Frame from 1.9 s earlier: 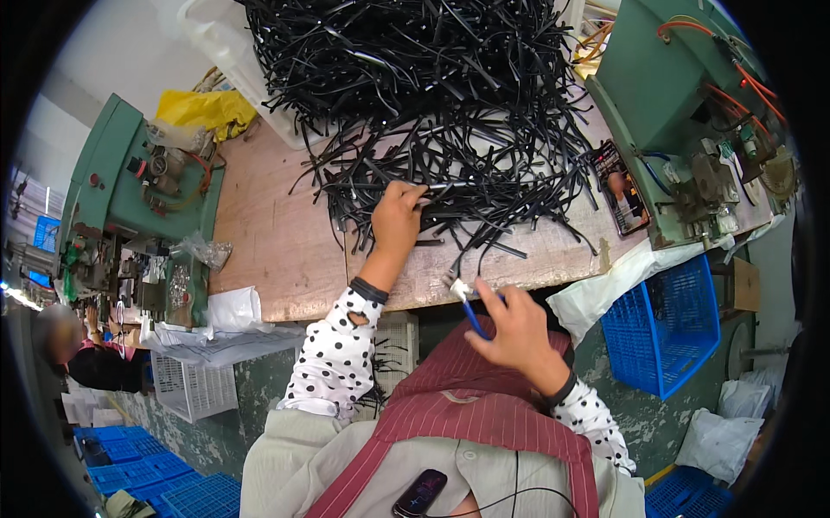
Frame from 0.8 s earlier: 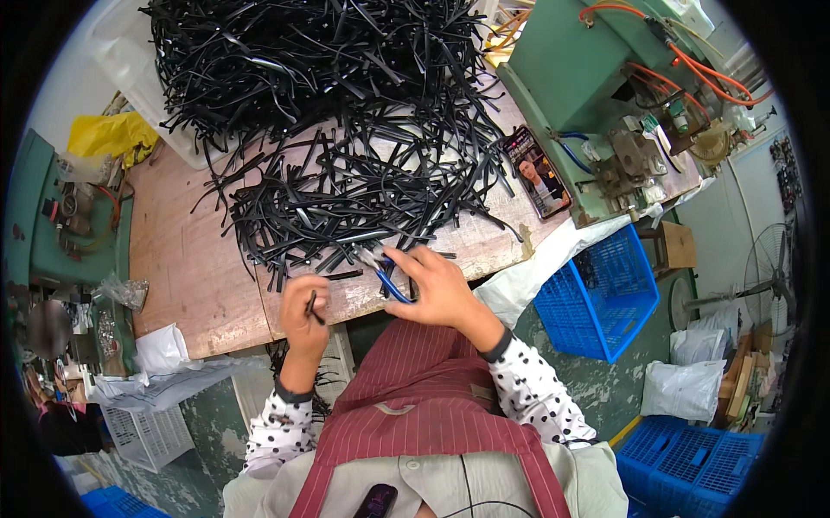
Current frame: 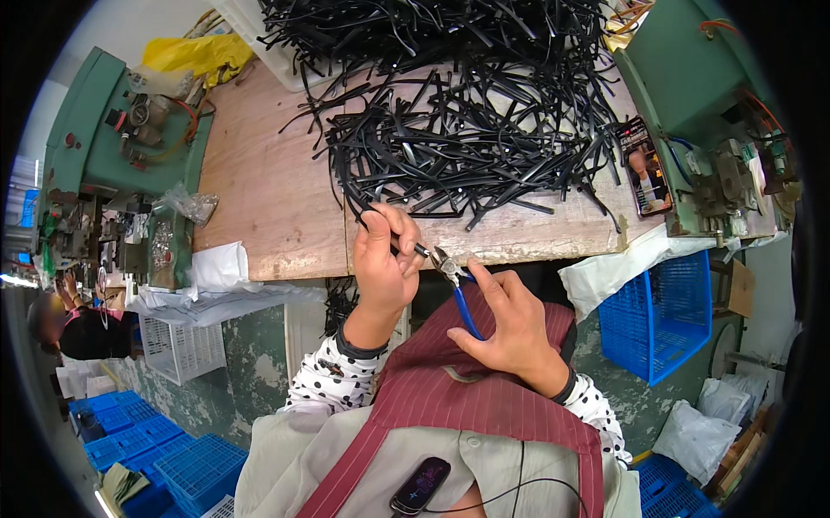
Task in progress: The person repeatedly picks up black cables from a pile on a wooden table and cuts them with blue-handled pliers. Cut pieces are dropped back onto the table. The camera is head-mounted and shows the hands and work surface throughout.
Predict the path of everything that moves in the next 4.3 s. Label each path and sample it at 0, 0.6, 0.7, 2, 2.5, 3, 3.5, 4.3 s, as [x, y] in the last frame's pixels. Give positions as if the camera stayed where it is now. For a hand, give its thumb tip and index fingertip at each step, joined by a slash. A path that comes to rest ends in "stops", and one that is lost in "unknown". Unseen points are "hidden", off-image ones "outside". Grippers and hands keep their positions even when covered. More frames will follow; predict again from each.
blue-handled cutting pliers: [456, 280] [456, 294] [455, 293] [477, 281] [457, 288] [459, 287] [454, 286] [450, 290]
bunch of black cable-like strips: [379, 225] [396, 232] [395, 232] [368, 218] [367, 237] [371, 250] [364, 258] [377, 226]
left hand: [361, 209]/[396, 226] [380, 200]/[408, 230] [383, 200]/[410, 232] [381, 213]/[392, 222] [369, 222]/[396, 232] [383, 243]/[408, 246] [379, 254]/[401, 247] [387, 204]/[405, 228]
right hand: [453, 334]/[471, 261] [466, 341]/[471, 270] [468, 339]/[471, 270] [473, 326]/[489, 260] [455, 342]/[468, 269] [453, 346]/[468, 269] [452, 347]/[466, 269] [450, 349]/[462, 275]

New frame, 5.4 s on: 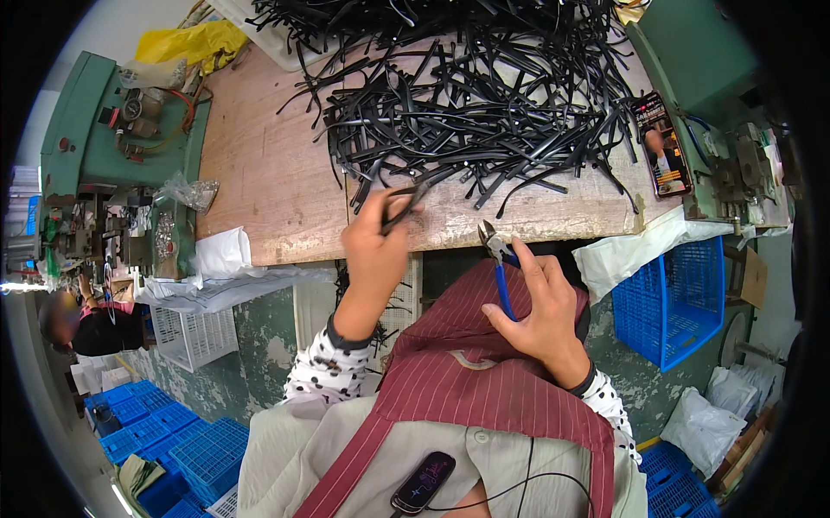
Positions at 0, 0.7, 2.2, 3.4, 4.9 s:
blue-handled cutting pliers: [499, 256] [465, 271] [484, 265] [475, 260] [485, 260]
bunch of black cable-like strips: [399, 207] [354, 222] [366, 153] [361, 187] [436, 129]
left hand: [406, 204]/[408, 195] [360, 212]/[398, 224] [357, 156]/[370, 128] [353, 185]/[397, 207] [444, 142]/[422, 137]
right hand: [487, 308]/[515, 239] [465, 330]/[481, 251] [480, 316]/[499, 250] [472, 320]/[493, 238] [482, 310]/[504, 241]

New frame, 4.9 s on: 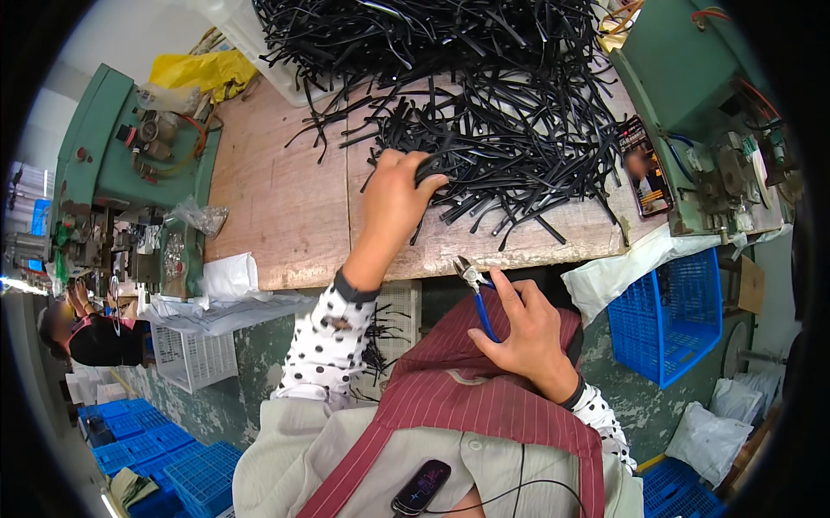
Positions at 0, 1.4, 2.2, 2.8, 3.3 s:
blue-handled cutting pliers: [476, 285] [457, 290] [458, 306] [470, 287] [467, 286]
bunch of black cable-like strips: [431, 166] [363, 237] [398, 218] [347, 208] [355, 215]
left hand: [438, 178]/[418, 173] [364, 233]/[396, 241] [386, 214]/[408, 244] [353, 218]/[341, 206] [364, 205]/[381, 208]
right hand: [475, 332]/[493, 267] [457, 345]/[473, 270] [474, 343]/[472, 281] [473, 333]/[489, 267] [470, 334]/[484, 266]

